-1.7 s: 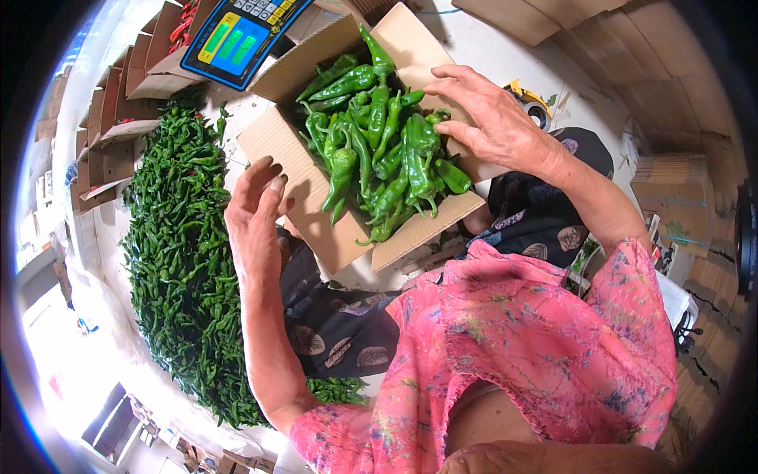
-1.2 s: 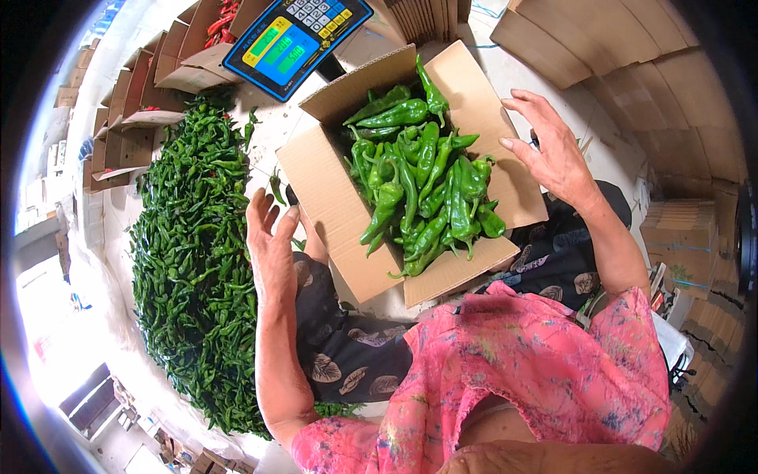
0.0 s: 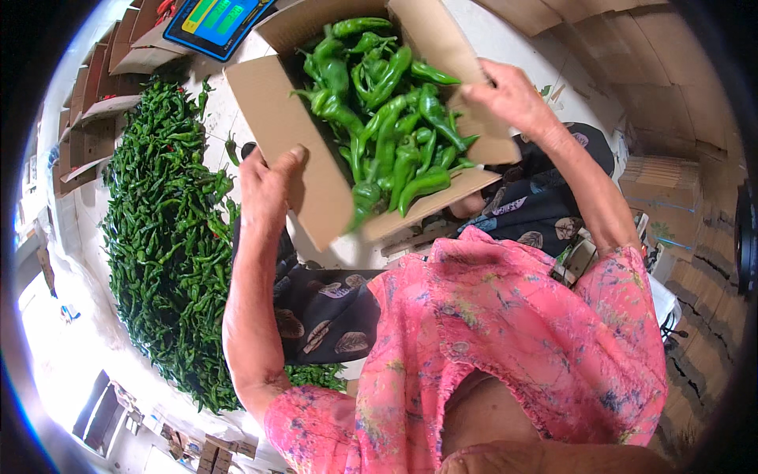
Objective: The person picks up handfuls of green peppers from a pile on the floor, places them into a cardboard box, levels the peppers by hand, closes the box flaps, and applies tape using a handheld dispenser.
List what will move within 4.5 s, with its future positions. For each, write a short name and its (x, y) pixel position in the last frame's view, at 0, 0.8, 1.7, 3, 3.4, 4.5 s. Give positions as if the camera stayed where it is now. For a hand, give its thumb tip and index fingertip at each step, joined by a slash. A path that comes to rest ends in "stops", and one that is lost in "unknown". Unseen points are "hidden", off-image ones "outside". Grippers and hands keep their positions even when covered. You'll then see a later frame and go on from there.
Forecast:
cardboard box of green peppers: (373, 116) (358, 123) (370, 119) (370, 119) (371, 112) (351, 137)
left hand: (299, 153)/(295, 145) (270, 150)/(273, 149) (239, 103)/(261, 104) (359, 179)/(345, 149) (313, 150)/(269, 119) (280, 159)/(285, 158)
right hand: (459, 93)/(462, 88) (434, 96)/(446, 88) (470, 75)/(470, 40) (421, 96)/(433, 85) (429, 68)/(440, 49) (428, 81)/(437, 75)

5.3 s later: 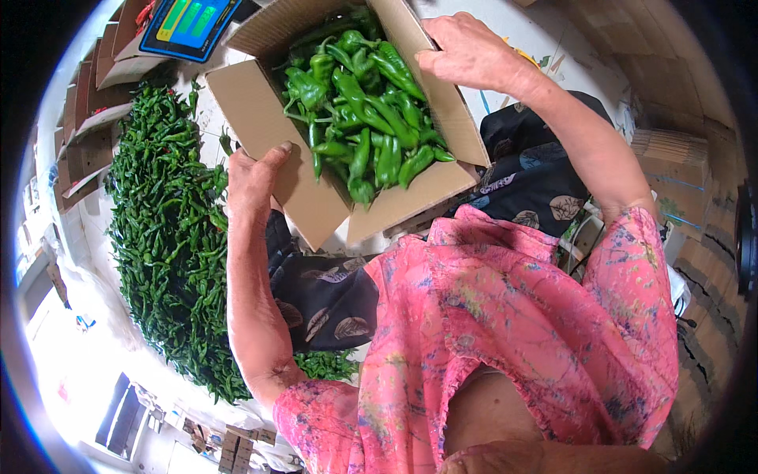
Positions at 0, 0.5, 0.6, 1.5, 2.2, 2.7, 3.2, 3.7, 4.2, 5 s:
cardboard box of green peppers: (353, 113) (358, 102) (358, 102) (357, 93) (349, 102) stops
tapered light green pepper: hidden hidden hidden hidden (326, 69) (326, 69) (326, 69) (326, 69) (368, 63) (374, 36)
left hand: (280, 149)/(280, 147) (363, 98)/(349, 73) (370, 97)/(355, 73) (418, 126)/(424, 110) (303, 108)/(327, 77) (259, 120)/(276, 82) (283, 107)/(295, 74) (326, 126)/(321, 93) (372, 72)/(360, 55) (381, 53)/(371, 41)
right hand: (426, 52)/(440, 41) (422, 64)/(425, 56) (427, 81)/(421, 74) (443, 72)/(442, 57) (436, 115)/(425, 90) (432, 117)/(423, 88) (435, 121)/(425, 90) (437, 121)/(424, 95) (427, 139)/(406, 101) (427, 144)/(413, 110)

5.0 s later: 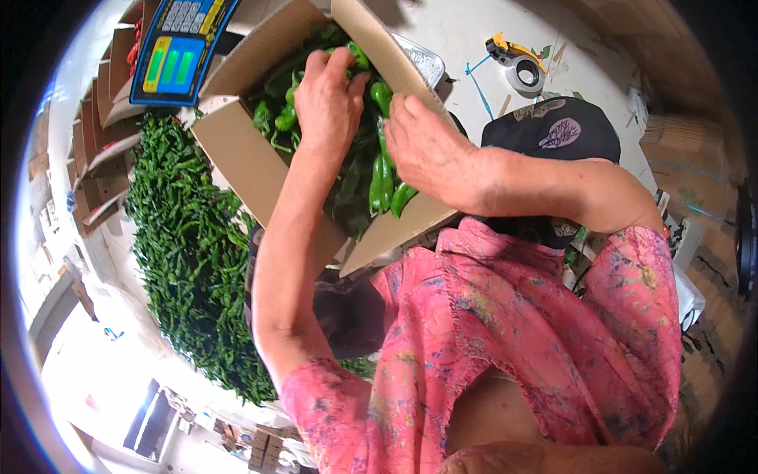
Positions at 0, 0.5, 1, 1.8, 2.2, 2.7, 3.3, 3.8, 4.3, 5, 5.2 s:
long curved green pepper: hidden (307, 162) (290, 182) (222, 179) (222, 186) (227, 179) (321, 183) hidden hidden hidden hidden
left hand: (362, 76)/(349, 65) (326, 206)/(323, 186) (281, 215)/(278, 209) (239, 201)/(230, 194) (240, 207)/(234, 201) (248, 207)/(235, 194) (338, 212)/(321, 182) (331, 192)/(312, 169) (314, 160)/(298, 146) (290, 130)/(276, 128) (356, 162)/(337, 147)
right hand: (418, 166)/(401, 131) (400, 172)/(383, 160) (384, 178)/(366, 170) (360, 210)/(356, 205) (358, 186)/(352, 185) (325, 148)/(313, 150) (356, 184)/(352, 158) (325, 146)/(333, 132) (356, 138)/(338, 136) (355, 118)/(341, 115) (373, 84)/(372, 70)

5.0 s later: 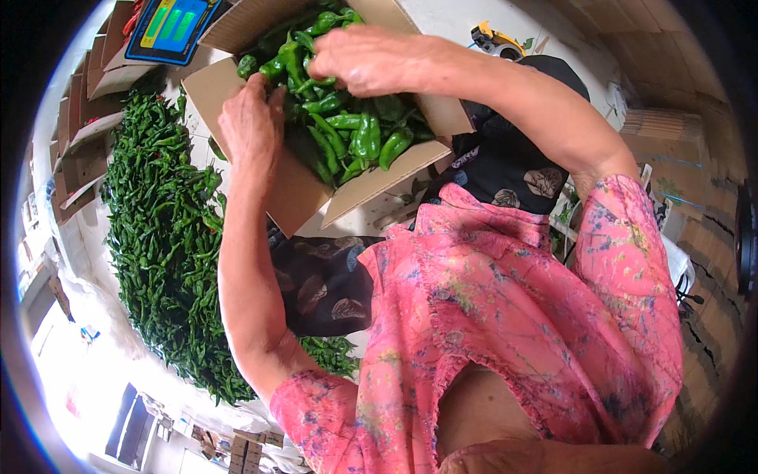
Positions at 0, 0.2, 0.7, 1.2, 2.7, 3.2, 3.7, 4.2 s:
small pointed green pepper: hidden hidden hidden hidden hidden (222, 67) (235, 81) hidden
broad green pepper with stem: (293, 64) (293, 64) (293, 64) (293, 64) (293, 64) (282, 60) (272, 57) (261, 54)
left hand: (281, 89)/(266, 87) (346, 119)/(327, 105) (290, 160)/(311, 135) (331, 137)/(336, 113) (275, 85)/(274, 72) (221, 83)/(214, 66) (240, 114)/(229, 90) (305, 109)/(296, 80)
right hand: (348, 77)/(334, 74) (373, 34)/(373, 24) (401, 116)/(394, 112) (393, 151)/(389, 149) (384, 87)/(377, 79) (314, 84)/(290, 76) (296, 68)/(279, 63) (254, 45)/(255, 24)

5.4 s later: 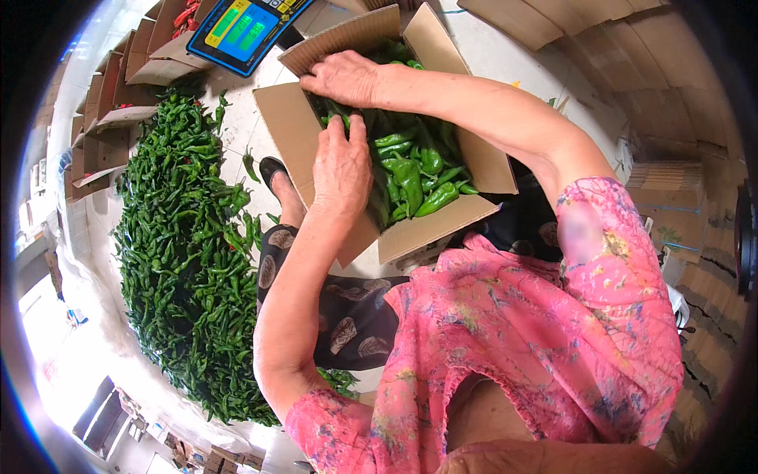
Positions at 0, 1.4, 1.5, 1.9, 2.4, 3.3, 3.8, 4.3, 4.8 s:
cardboard box of green peppers: (391, 134) (391, 134) (391, 134) (391, 134) (391, 134) (389, 134) (391, 139) (404, 139) (402, 145)
left hand: (354, 152)/(351, 119) (346, 142)/(369, 110) (341, 135)/(359, 103) (357, 123)/(349, 99) (357, 125)/(339, 83) (315, 174)/(317, 173) (325, 174)/(318, 168) (347, 118)/(315, 72) (412, 110)/(382, 70)
right hand: (322, 89)/(314, 84) (391, 100)/(367, 85) (391, 98)/(372, 88) (389, 104)/(371, 89) (443, 79)/(415, 52) (466, 117)/(472, 112) (472, 121)/(479, 115) (466, 128)/(485, 118) (459, 125)/(470, 114)

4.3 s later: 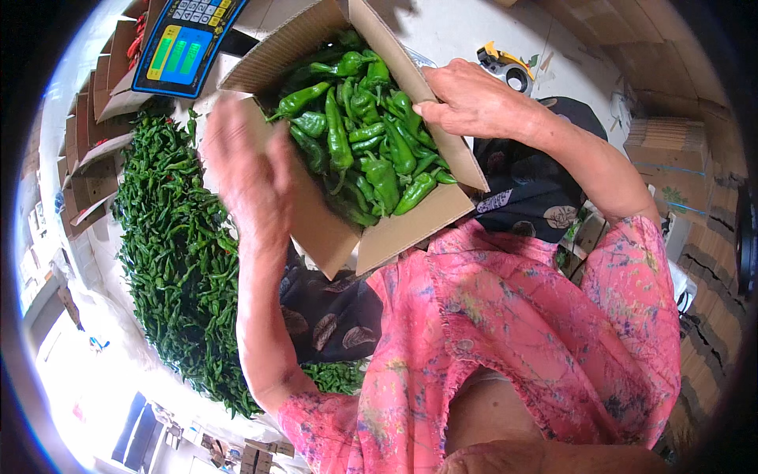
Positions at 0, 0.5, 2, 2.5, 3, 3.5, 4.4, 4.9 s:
cardboard box of green peppers: (353, 133) (354, 138) (349, 148) (351, 138) (352, 137) (358, 135) (344, 130) (330, 119)
left hand: (284, 126)/(238, 90) (363, 97)/(322, 60) (416, 158)/(400, 103) (437, 190)/(443, 173) (428, 184)/(430, 175) (415, 174)/(428, 160) (330, 174)/(326, 152) (268, 85)/(245, 70)
right hand: (421, 108)/(444, 92) (413, 106)/(427, 90) (500, 204)/(500, 188) (479, 222)/(474, 200) (466, 224)/(460, 190) (459, 265)/(440, 243) (399, 197)/(377, 172) (379, 188)/(355, 163)

